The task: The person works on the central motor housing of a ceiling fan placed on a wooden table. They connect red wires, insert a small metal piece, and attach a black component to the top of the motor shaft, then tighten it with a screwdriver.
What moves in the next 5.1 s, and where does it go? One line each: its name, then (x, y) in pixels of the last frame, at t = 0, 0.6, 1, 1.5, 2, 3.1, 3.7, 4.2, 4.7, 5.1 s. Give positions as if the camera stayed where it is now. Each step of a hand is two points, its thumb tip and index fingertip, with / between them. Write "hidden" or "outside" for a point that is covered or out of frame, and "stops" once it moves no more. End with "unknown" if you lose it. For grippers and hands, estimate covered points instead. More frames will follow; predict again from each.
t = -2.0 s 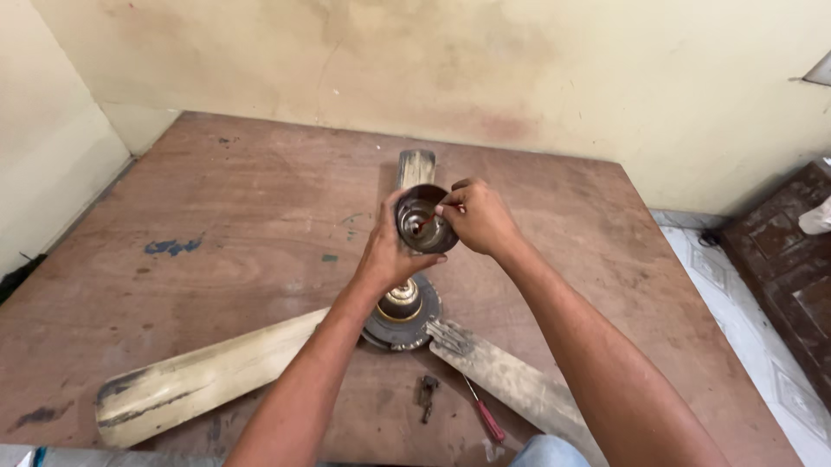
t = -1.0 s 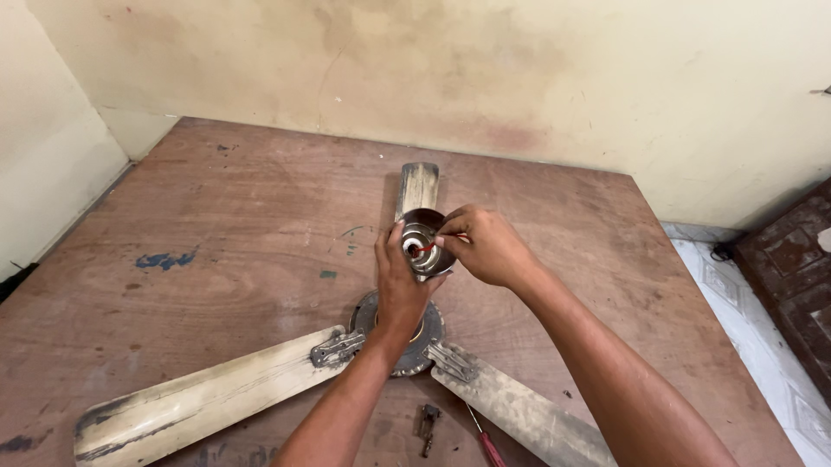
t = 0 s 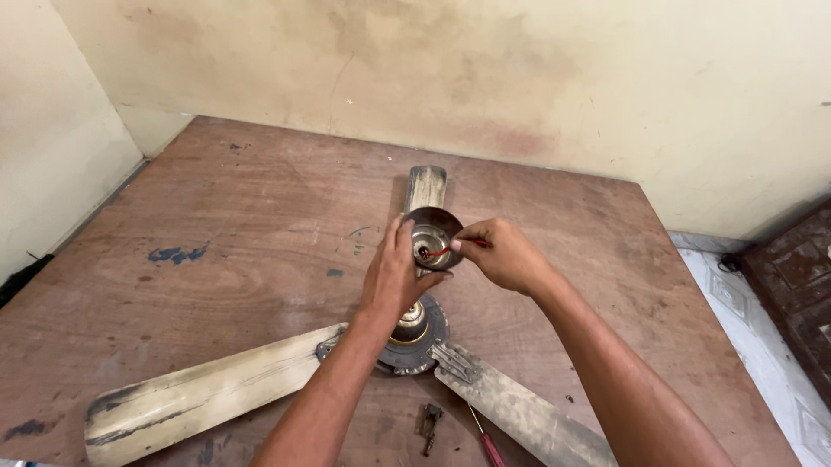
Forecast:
dark metal canopy cup: (432, 239) (427, 236) (417, 230) (412, 233) (418, 239) (407, 293) stops
red wires: (447, 250) (437, 266) (452, 232) (448, 229) (449, 225) (446, 220) (446, 221) (445, 228) (448, 251) (457, 249)
black shackle clamp: (428, 418) (428, 418) (428, 418) (428, 418) (428, 418) (428, 418) (428, 418) (428, 418) (419, 408) (412, 402)
left hand: (445, 279)/(405, 218) (444, 270)/(400, 205) (438, 266)/(382, 203) (439, 268)/(387, 205) (438, 275)/(395, 213) (416, 327)/(386, 271) (412, 331)/(388, 272) (405, 334)/(369, 289) (423, 428)/(423, 416) (425, 410)/(409, 389)
right hand: (454, 244)/(455, 245) (453, 271)/(454, 267) (457, 244)/(454, 239) (422, 239)/(420, 231) (431, 238)/(431, 233) (431, 232)/(434, 229) (428, 234)/(431, 229) (427, 242)/(428, 238) (435, 257)/(437, 253) (464, 313)/(464, 300)

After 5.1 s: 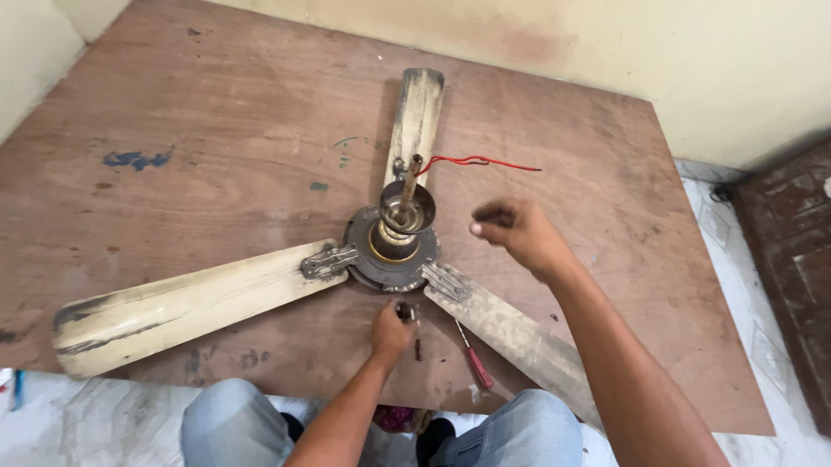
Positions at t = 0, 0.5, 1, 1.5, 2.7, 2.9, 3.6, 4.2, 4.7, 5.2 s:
red wires: (474, 160) (485, 164) (495, 155) (471, 131) (411, 151) (415, 122) stops
black shackle clamp: (406, 313) (374, 285) (410, 168) (406, 175) (408, 170) (403, 165) (414, 321) (387, 341) (395, 335) (402, 341)
small metal bolt: (418, 349) (418, 349) (418, 349) (418, 349) (418, 349) (418, 349) (418, 349) (418, 349) (425, 344) (419, 304)
left hand: (418, 321)/(403, 301) (395, 289)/(383, 270) (421, 181)/(415, 153) (428, 189)/(414, 175) (431, 182)/(410, 164) (432, 175)/(412, 160) (431, 316)/(421, 298) (386, 343)/(382, 326) (392, 337)/(385, 325) (404, 296)/(402, 289)
right hand: (474, 229)/(474, 217) (446, 169)/(462, 153) (466, 156)/(455, 159) (465, 149)/(457, 154) (403, 148)/(412, 161) (421, 141)/(424, 158) (424, 344)/(427, 322) (434, 371)/(438, 360) (419, 361)/(423, 337) (419, 304)/(419, 295)

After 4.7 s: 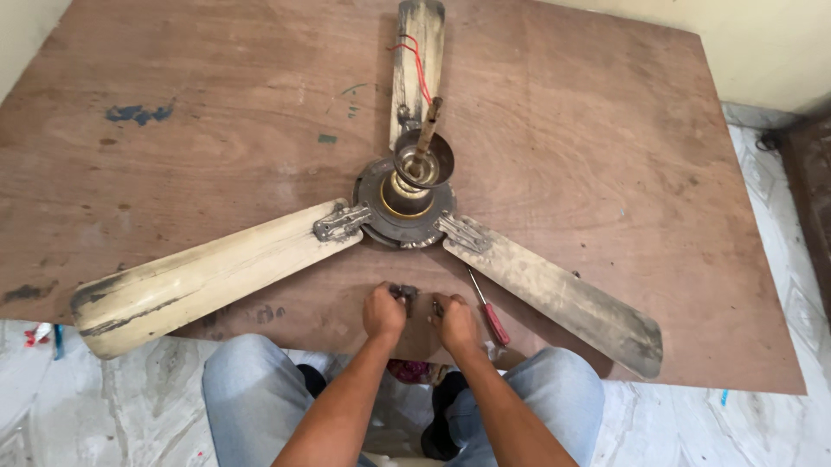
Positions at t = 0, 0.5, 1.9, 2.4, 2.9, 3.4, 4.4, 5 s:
small metal bolt: (436, 306) (427, 267) (439, 229) (436, 237) (425, 243) (427, 243) (422, 242) (420, 241)
left hand: (403, 299)/(396, 287) (413, 260)/(410, 252) (430, 221)/(420, 224) (426, 229)/(426, 223) (417, 237)/(417, 228) stops
right hand: (432, 321)/(435, 297) (429, 267)/(429, 257) (446, 223)/(438, 230) (444, 232)/(436, 228) (439, 241)/(436, 226) (439, 241)/(436, 228) (439, 242)/(433, 225) (431, 239)/(428, 227)

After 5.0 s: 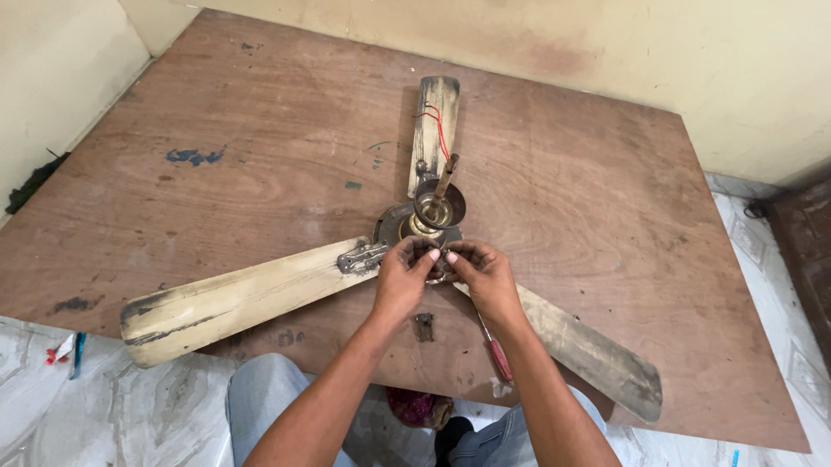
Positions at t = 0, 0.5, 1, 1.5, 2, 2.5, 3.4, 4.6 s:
small metal bolt: (441, 253) (442, 250) (446, 220) (447, 207) (445, 199) stops
left hand: (436, 252)/(438, 247) (435, 247)/(436, 242) (438, 218)/(441, 214) (437, 206)/(437, 200) (439, 198)/(440, 190) stops
right hand: (449, 256)/(446, 248) (451, 255)/(449, 244) (452, 220)/(451, 210) (460, 212)/(451, 208) (454, 201)/(450, 196) stops

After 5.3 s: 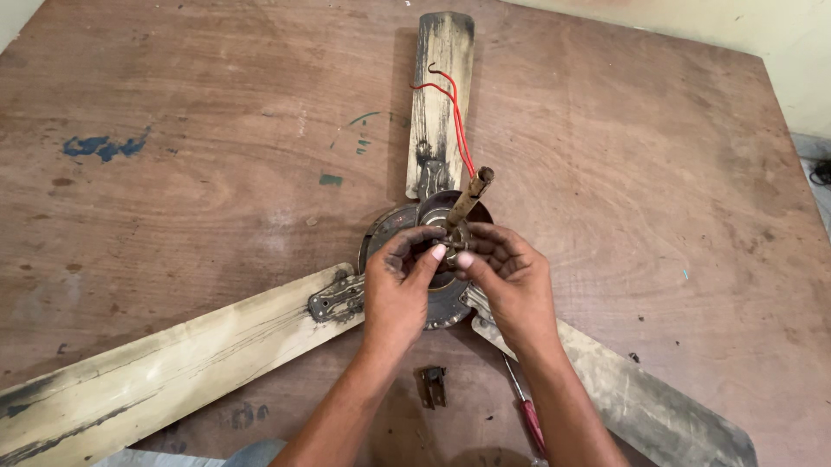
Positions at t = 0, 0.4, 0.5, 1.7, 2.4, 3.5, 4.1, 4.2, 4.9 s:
small metal bolt: (451, 248) (453, 250) (453, 249) (442, 255) (445, 256) (442, 256) (439, 256) (418, 249) (443, 259)
small metal nut: hidden hidden hidden hidden hidden hidden (456, 254) (477, 242) hidden
left hand: (441, 247)/(442, 234) (443, 248)/(444, 235) (444, 245)/(444, 240) (430, 240)/(433, 263) (435, 248)/(437, 249) (432, 244)/(431, 263) (424, 245)/(432, 260) (414, 239)/(423, 256) (438, 255)/(447, 263)
right hand: (466, 260)/(469, 233) (466, 255)/(463, 241) (464, 256)/(464, 242) (456, 262)/(453, 250) (460, 258)/(456, 246) (455, 262)/(452, 251) (457, 264)/(454, 249) (475, 251)/(475, 235) (447, 270)/(447, 252)

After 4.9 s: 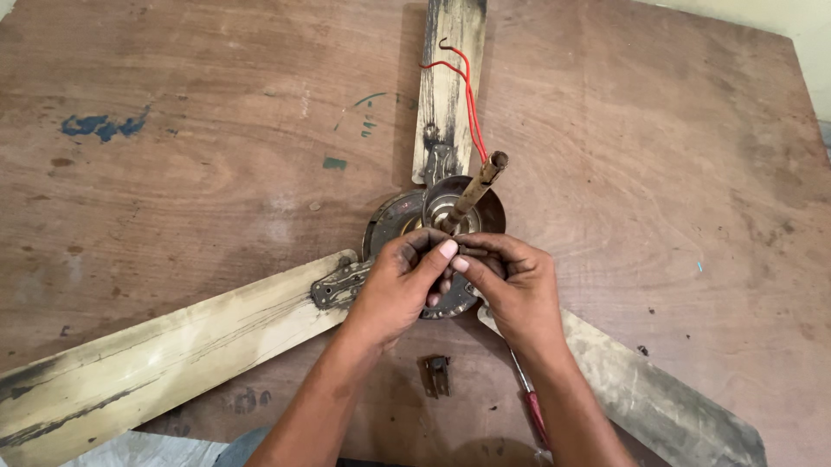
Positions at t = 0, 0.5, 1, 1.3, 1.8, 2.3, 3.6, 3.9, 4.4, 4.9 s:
black shackle clamp: (436, 375) (436, 375) (436, 375) (436, 375) (436, 375) (434, 368) (497, 258) (503, 252) (592, 217) (532, 232)
small metal washer: hidden (488, 251) hidden hidden hidden hidden (466, 393) stops
left hand: (451, 245)/(460, 253) (445, 233)/(454, 246) (414, 232)/(423, 235) (416, 236)/(424, 235) (413, 235)/(419, 230) (408, 234)/(416, 228) (472, 269)/(484, 285) (468, 256)/(479, 281) (430, 233)/(448, 222) (501, 266)/(496, 232)
right hand: (459, 260)/(460, 241) (479, 255)/(478, 238) (467, 385)/(465, 374) (468, 388)/(461, 386) (467, 398)/(456, 375) (427, 379)/(443, 357) (506, 276)/(521, 230) (501, 274)/(498, 243) (593, 235)/(593, 204) (533, 261)/(535, 214)

